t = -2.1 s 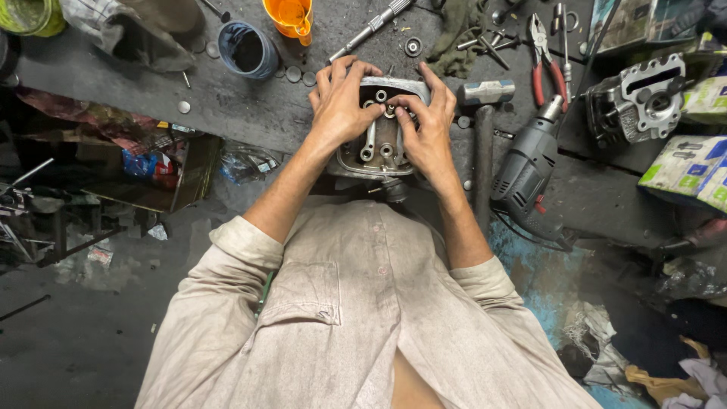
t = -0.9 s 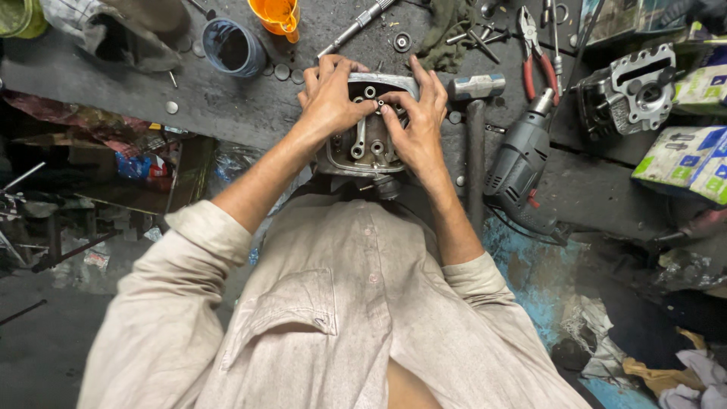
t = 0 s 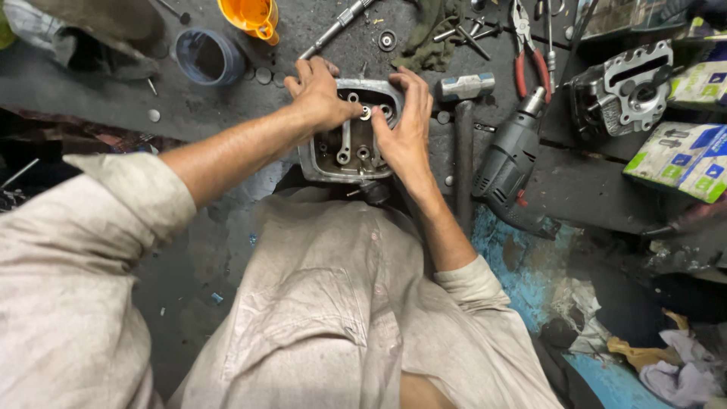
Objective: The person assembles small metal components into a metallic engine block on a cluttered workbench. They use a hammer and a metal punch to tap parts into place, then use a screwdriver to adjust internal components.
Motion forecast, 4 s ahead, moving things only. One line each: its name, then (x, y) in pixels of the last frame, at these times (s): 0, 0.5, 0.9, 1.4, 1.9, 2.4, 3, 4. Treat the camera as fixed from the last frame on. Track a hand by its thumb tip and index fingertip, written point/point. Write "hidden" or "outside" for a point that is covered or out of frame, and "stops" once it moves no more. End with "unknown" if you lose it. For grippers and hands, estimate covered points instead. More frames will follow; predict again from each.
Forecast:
left hand: (364, 112)/(330, 69) (372, 131)/(361, 94) (368, 135)/(354, 98) (361, 144)/(346, 107) (358, 146)/(351, 107) (361, 138)/(348, 99) (364, 119)/(351, 82) unknown
right hand: (376, 110)/(394, 76) (384, 127)/(397, 89) (376, 132)/(391, 95) (372, 139)/(388, 104) (379, 136)/(390, 101) (374, 134)/(387, 97) (377, 114)/(390, 80) (370, 88)/(394, 48)

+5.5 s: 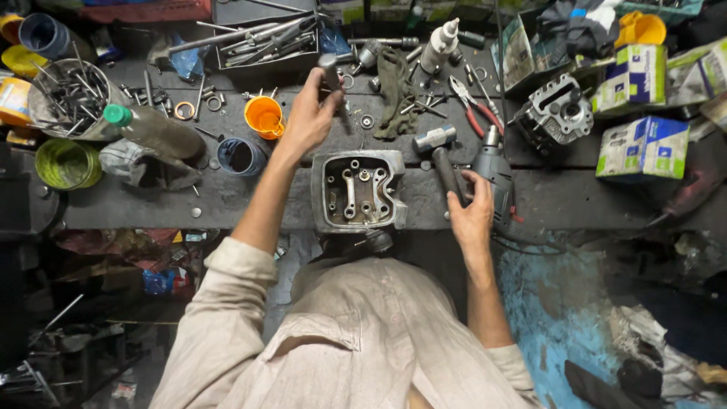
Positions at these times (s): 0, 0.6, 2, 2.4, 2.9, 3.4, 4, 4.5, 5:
hammer with dark handle: (446, 173) (445, 168) (447, 150) (454, 125) (445, 153) (436, 165) (459, 115) (435, 161) (450, 127)
knurled steel punch: (334, 86) (371, 136) (375, 140) (371, 144) (372, 144) (373, 143) (372, 142) (374, 144) (370, 139)
left hand: (342, 94)/(339, 78) (372, 145)/(376, 131) (377, 153)/(383, 147) (377, 152)/(381, 149) (377, 149)/(381, 151) (371, 153)/(381, 147) stops
right hand: (449, 194)/(463, 172) (434, 173)/(453, 157) (420, 82)/(410, 98) (448, 52)/(442, 79) (429, 81)/(417, 97) (412, 99)/(412, 117) (484, 36)/(471, 55) (410, 106)/(408, 117) (477, 48)/(453, 69)

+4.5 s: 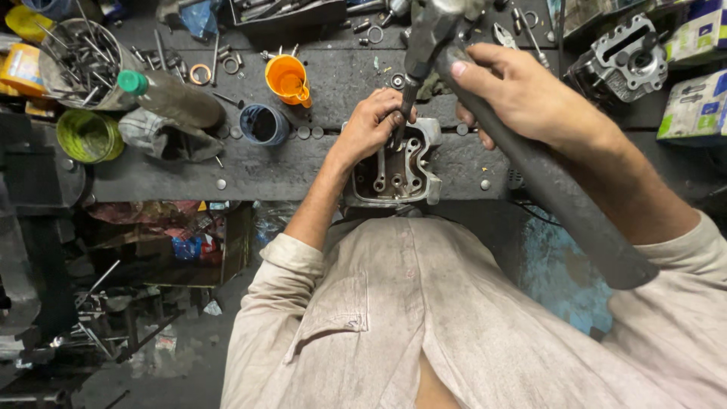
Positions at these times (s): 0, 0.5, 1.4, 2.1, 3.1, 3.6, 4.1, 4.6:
hammer with dark handle: (511, 142) (550, 104) hidden (506, 154) (493, 133) stops
knurled steel punch: (404, 110) (402, 105) (403, 106) (374, 63) (353, 61) stops
thin steel engine valve: hidden hidden hidden hidden hidden (447, 110) (409, 123) (401, 122)
left hand: (400, 120)/(410, 115) (401, 121)/(407, 112) (398, 122)/(408, 115) (371, 68)/(384, 72) (347, 127)/(342, 111) (350, 142)/(340, 123) stops
right hand: (454, 66)/(447, 79) outside/(511, 18) unknown

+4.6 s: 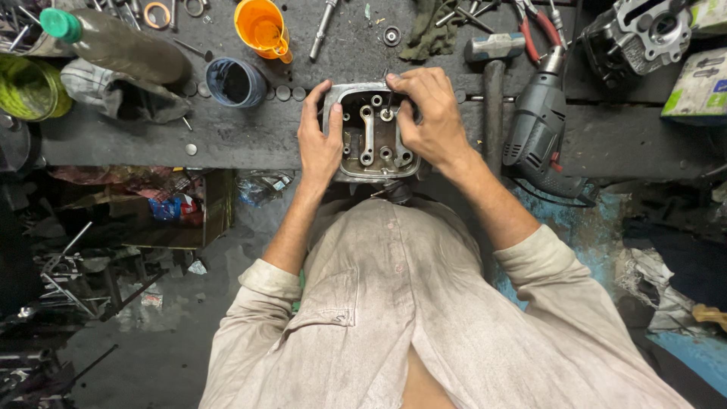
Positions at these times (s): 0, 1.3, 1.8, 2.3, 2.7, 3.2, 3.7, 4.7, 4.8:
aluminium cylinder head: (375, 132) (377, 128) (417, 84) (379, 155) (370, 156) (372, 153) (378, 150) stops
thin steel engine valve: (392, 86) outside (561, 78) (444, 120) (391, 147) (390, 150) (399, 149) (395, 163) (395, 160)
left hand: (336, 106)/(325, 83) (391, 94)/(376, 69) (395, 108)/(374, 68) (370, 209)/(375, 210) (371, 211)/(346, 199) (373, 178)/(381, 170) (383, 172)/(396, 180) (385, 173)/(390, 170) (384, 174)/(393, 169)
right hand: (407, 104)/(395, 84) outside (581, 60)/(602, 63) (439, 117)/(451, 118) (392, 149)/(403, 144) (394, 164)/(395, 154) (413, 171)/(400, 155) (401, 179)/(396, 162) (403, 177)/(397, 160)

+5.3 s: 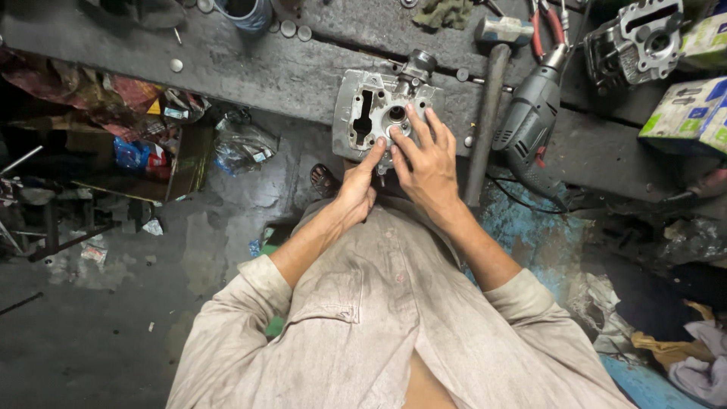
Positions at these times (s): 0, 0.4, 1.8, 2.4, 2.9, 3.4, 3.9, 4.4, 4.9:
aluminium cylinder head: (381, 117) (381, 117) (381, 114) (379, 113) (381, 109) (407, 24) stops
left hand: (381, 143)/(386, 147) (380, 144)/(374, 137) (375, 138)/(373, 131) (372, 137)/(376, 136) (369, 136)/(380, 131) (379, 52)/(358, 57) (406, 81)/outside (419, 75)/outside (400, 72)/outside
right hand: (396, 150)/(395, 128) (395, 150)/(393, 129) (393, 141)/(394, 122) (386, 147)/(392, 122) (386, 148)/(392, 117) outside outside outside outside

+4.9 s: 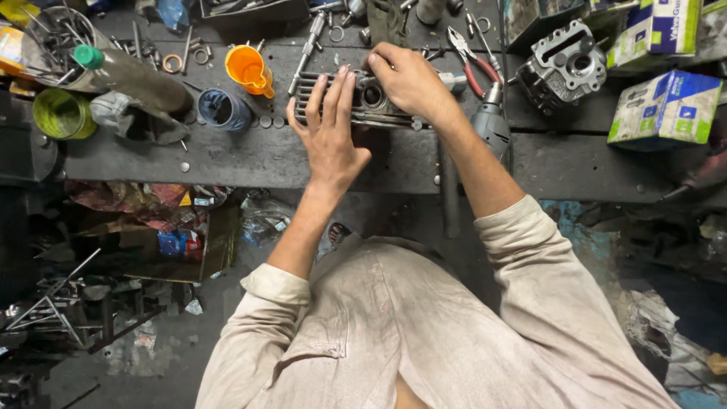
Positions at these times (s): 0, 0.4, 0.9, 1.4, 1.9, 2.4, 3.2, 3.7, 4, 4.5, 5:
aluminium cylinder head: (358, 100) (352, 102) (357, 97) (339, 172) (345, 172) (344, 169) (343, 172) (351, 173) (346, 173) (340, 171) (351, 148)
thin steel engine valve: hidden hidden hidden hidden (348, 178) (351, 183) hidden hidden (433, 35) hidden hidden
left hand: (359, 136)/(350, 72) (357, 138)/(341, 72) (364, 126)/(335, 69) (326, 194)/(344, 193) (334, 193)/(346, 202) (336, 190)/(350, 203) (337, 194)/(332, 185) (337, 192)/(339, 183) (338, 190)/(327, 180) (318, 187)/(315, 174) (358, 193)/(368, 178)
right hand: (370, 55)/(369, 60) (362, 55)/(363, 58) (369, 50)/(363, 51) (342, 199)/(338, 180) (349, 195)/(350, 187) (353, 193)/(353, 183) (339, 181)/(332, 163) (479, 34)/(469, 23) (425, 24)/(423, 16) (454, 5)/outside (455, 94)/(456, 84)

